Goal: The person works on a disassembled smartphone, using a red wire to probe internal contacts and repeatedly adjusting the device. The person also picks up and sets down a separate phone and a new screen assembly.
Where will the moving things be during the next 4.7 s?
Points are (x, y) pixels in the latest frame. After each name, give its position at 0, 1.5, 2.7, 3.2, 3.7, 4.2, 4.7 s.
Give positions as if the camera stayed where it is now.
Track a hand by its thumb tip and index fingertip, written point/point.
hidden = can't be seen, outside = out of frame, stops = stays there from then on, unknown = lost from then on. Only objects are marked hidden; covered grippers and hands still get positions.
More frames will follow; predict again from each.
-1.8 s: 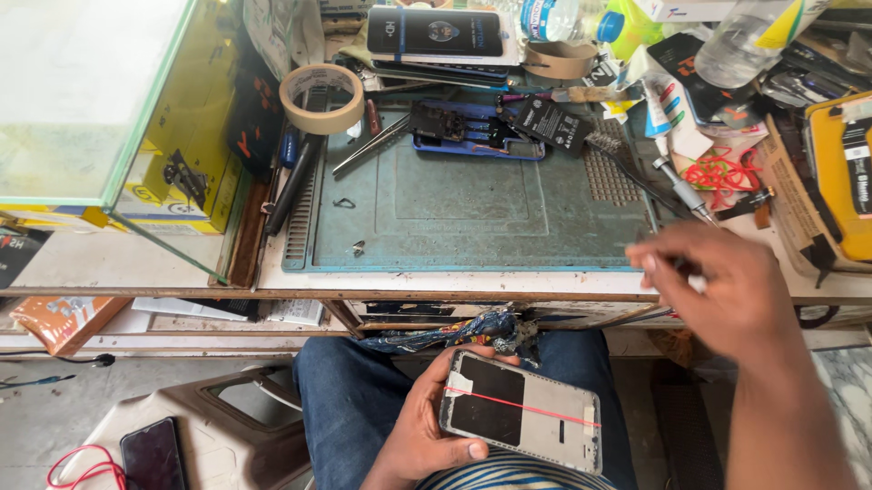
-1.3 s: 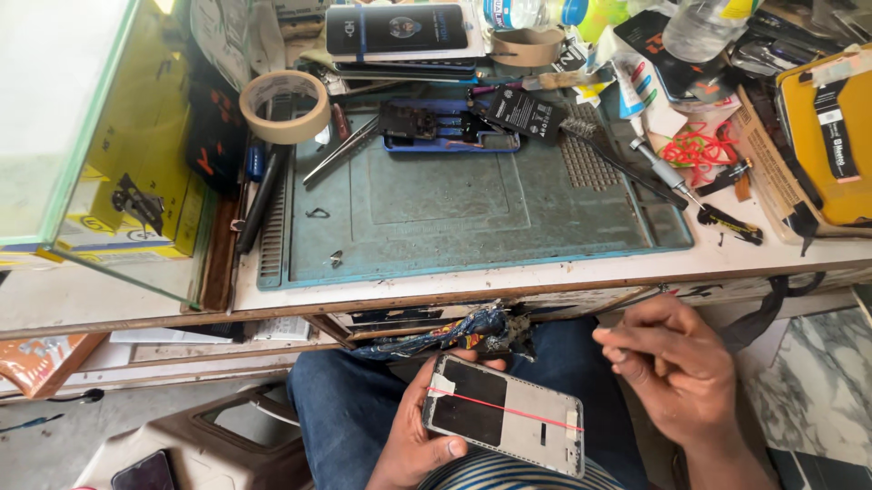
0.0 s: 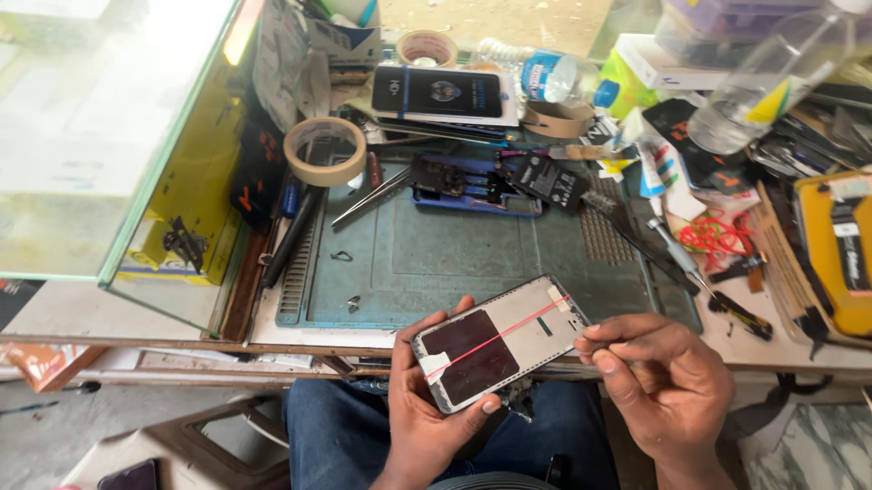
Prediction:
red rubber band: (499, 336) (495, 355) (527, 295) (523, 297) (529, 292) (492, 355) (532, 296)
thin metal blade: (578, 340) (494, 318) (467, 336) (454, 349) (465, 336) (493, 308) (468, 332)
left hand: (500, 402)/(445, 314) (527, 396)/(454, 329) (518, 389)/(444, 338) stops
right hand: (608, 357)/(622, 349) (510, 324)/(508, 304) (475, 346)/(480, 333) (467, 358)/(470, 345) (474, 340)/(485, 333) (500, 310)/(509, 309) (474, 347)/(486, 345)

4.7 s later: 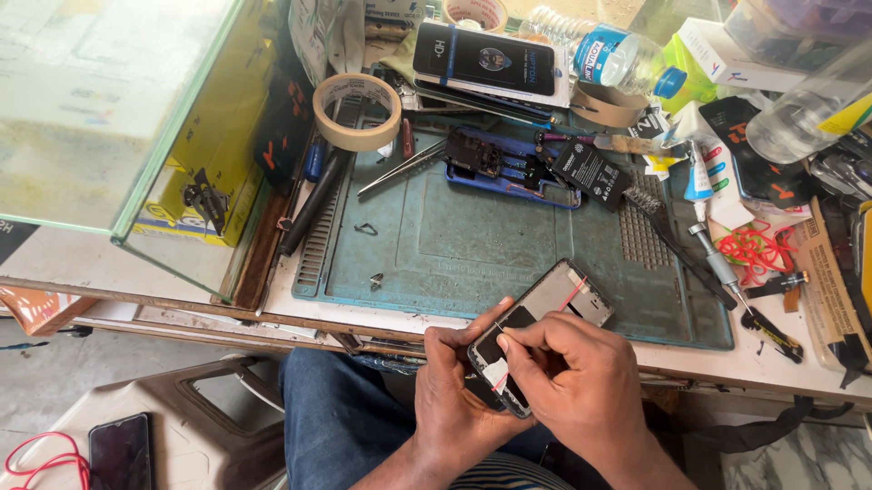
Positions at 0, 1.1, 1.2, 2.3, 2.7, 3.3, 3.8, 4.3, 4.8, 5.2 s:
grey phone frame with black patch: (538, 327) (539, 337) (541, 337) (533, 323) (534, 331) (539, 340) (541, 339) (538, 339) (534, 344) (548, 362)
red rubber band: (572, 297) (538, 337) (539, 337) (555, 310) (567, 307) (590, 303) (591, 303) (586, 304) (512, 364) (545, 356)
thin metal blade: (499, 329) (569, 263) (569, 262) (468, 350) (473, 348) (480, 345) (479, 340) (476, 362) hidden hidden
left hand: (548, 395)/(473, 333) (557, 398)/(477, 343) (558, 398)/(479, 343) (521, 365)/(466, 341) (540, 385)/(473, 326) (543, 400)/(478, 329) (542, 400)/(477, 331) (538, 397)/(474, 337) (546, 403)/(478, 339) (534, 439)/(467, 317)
right hand: (504, 346)/(517, 345) (579, 263)/(587, 265) (575, 264)/(588, 270) (482, 366)/(491, 364) (494, 372)/(494, 361) (499, 354)/(497, 339) (491, 348)/(498, 336) (497, 364)/(494, 350) (522, 343)/(524, 332) (754, 328)/(756, 309)

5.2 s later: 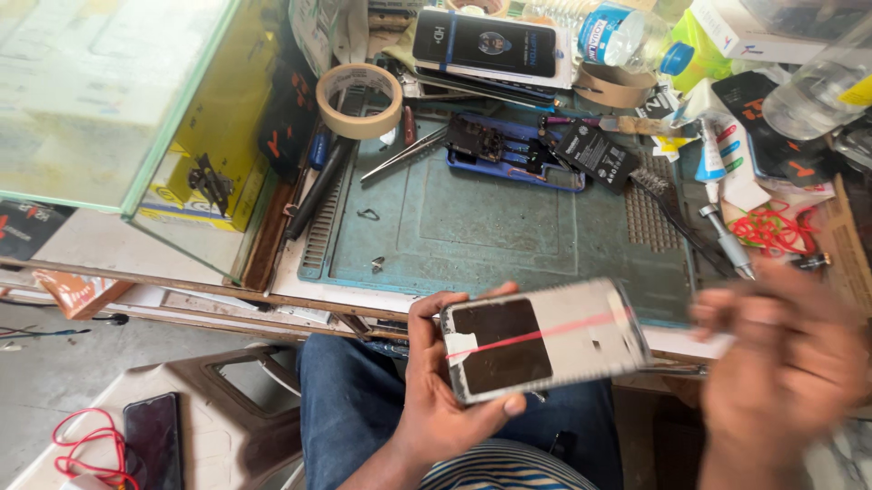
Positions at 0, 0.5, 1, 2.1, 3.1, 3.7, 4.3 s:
grey phone frame with black patch: (542, 340) (509, 449) (489, 439) (500, 457) (512, 461) (516, 465) (510, 470)
red rubber band: (540, 335) (505, 449) (488, 435) (506, 449) (516, 453) (521, 459) (518, 482)
thin metal blade: hidden hidden (522, 369) (495, 371) (510, 374) (513, 378) (499, 387)
left hand: (525, 412)/(466, 299) (430, 460)/(469, 330) (435, 365)/(505, 330) (448, 378)/(541, 407) (460, 384)/(549, 422) (463, 386)/(555, 434) (468, 379)/(554, 410)
right hand: (756, 309)/(759, 289) (694, 351)/(692, 341) (544, 385)/(540, 360) (503, 376)/(509, 360) (518, 381)/(527, 366) (521, 386)/(528, 370) (510, 400)/(519, 383)

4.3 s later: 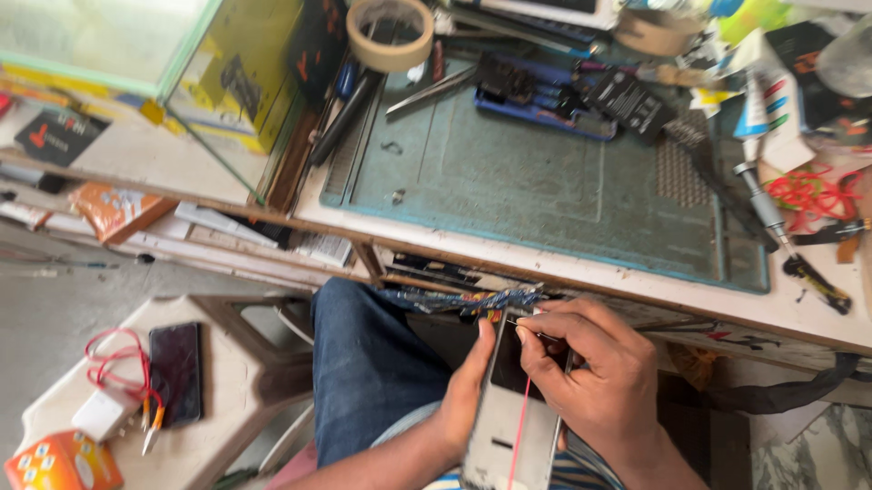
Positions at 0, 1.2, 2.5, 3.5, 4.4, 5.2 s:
grey phone frame with black patch: (515, 408) (502, 398) (523, 399) (510, 367) (518, 399) (522, 394)
red rubber band: (522, 419) (493, 443) (527, 396) (531, 343) (520, 421) (547, 372)
thin metal blade: (512, 321) (478, 371) (550, 310) hidden hidden hidden
left hand: (479, 321)/(563, 356) (483, 304)/(559, 317) (490, 318)/(567, 359) (495, 296)/(563, 314) (498, 312)/(557, 357) (525, 326)/(579, 348)
right hand: (523, 333)/(532, 318) (491, 384)/(496, 370) (566, 317)/(568, 311) (457, 438)/(467, 426) (523, 340)/(534, 328) (500, 463)/(473, 450)

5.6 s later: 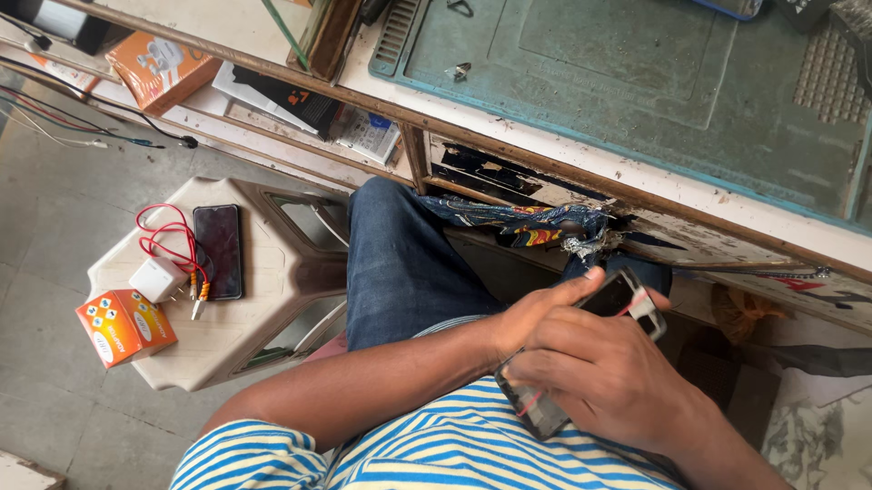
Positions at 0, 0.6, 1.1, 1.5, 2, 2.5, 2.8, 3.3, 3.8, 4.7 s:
grey phone frame with black patch: (583, 340) (594, 326) (659, 344) (531, 290) (390, 282) (382, 292) (461, 302) (580, 333) (534, 183) (605, 58)
red rubber band: (529, 404) (597, 327) (665, 345) (534, 285) (388, 281) (452, 306) (489, 320) (510, 259) (537, 181) (613, 56)
thin metal blade: hidden hidden (851, 119) (825, 106) (750, 151) hidden hidden hidden outside (833, 102)
left hand: (600, 267)/(656, 304) (582, 210)/(686, 244) (641, 219)/(749, 266) (499, 186)/(608, 189) (380, 218)/(481, 202) (396, 212)/(497, 202) (410, 202)/(509, 198) (438, 199)/(535, 201) (472, 53)/(586, 37) outside
right hand: (531, 388)/(517, 370) (798, 267)/(814, 269) outside (854, 119)/(858, 106) (769, 168)/(772, 154) (764, 362)/(776, 343) (797, 417)/(800, 405) outside outside (856, 129)/(867, 98)

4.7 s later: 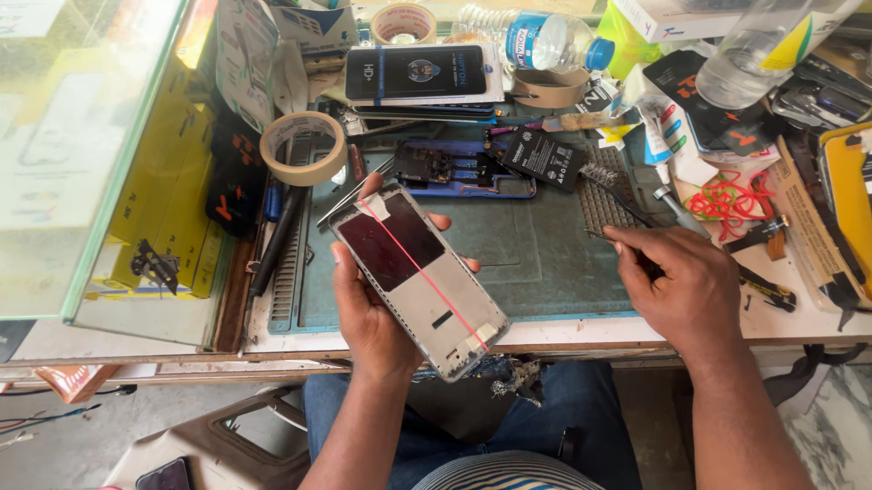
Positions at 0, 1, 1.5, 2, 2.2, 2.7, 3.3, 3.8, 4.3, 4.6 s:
grey phone frame with black patch: (418, 279) (518, 405) (466, 319) (460, 325) (439, 329) (445, 343) (397, 329) (449, 352) (493, 393) (503, 418)
red rubber band: (424, 276) (518, 392) (471, 313) (464, 322) (442, 326) (449, 342) (401, 324) (454, 339) (492, 348) (538, 401)
thin metal blade: (597, 235) (605, 234) (607, 255) stops
left hand: (328, 244)/(375, 180) (402, 331)/(502, 257) (382, 326)/(381, 234) (353, 345)/(379, 232) (320, 344)/(361, 238) (346, 363)/(397, 244) (276, 339)/(335, 234) (362, 351)/(421, 248) (455, 384)/(498, 289) (458, 402)/(508, 312)
right hand: (621, 246)/(614, 228) (628, 247)/(623, 231) (542, 407)/(556, 287) (523, 415)/(539, 290) (500, 425)/(519, 299) (512, 382)/(519, 375) (722, 440)/(726, 415) (493, 386)/(501, 370) (503, 370)/(518, 358) (532, 321)/(546, 322)

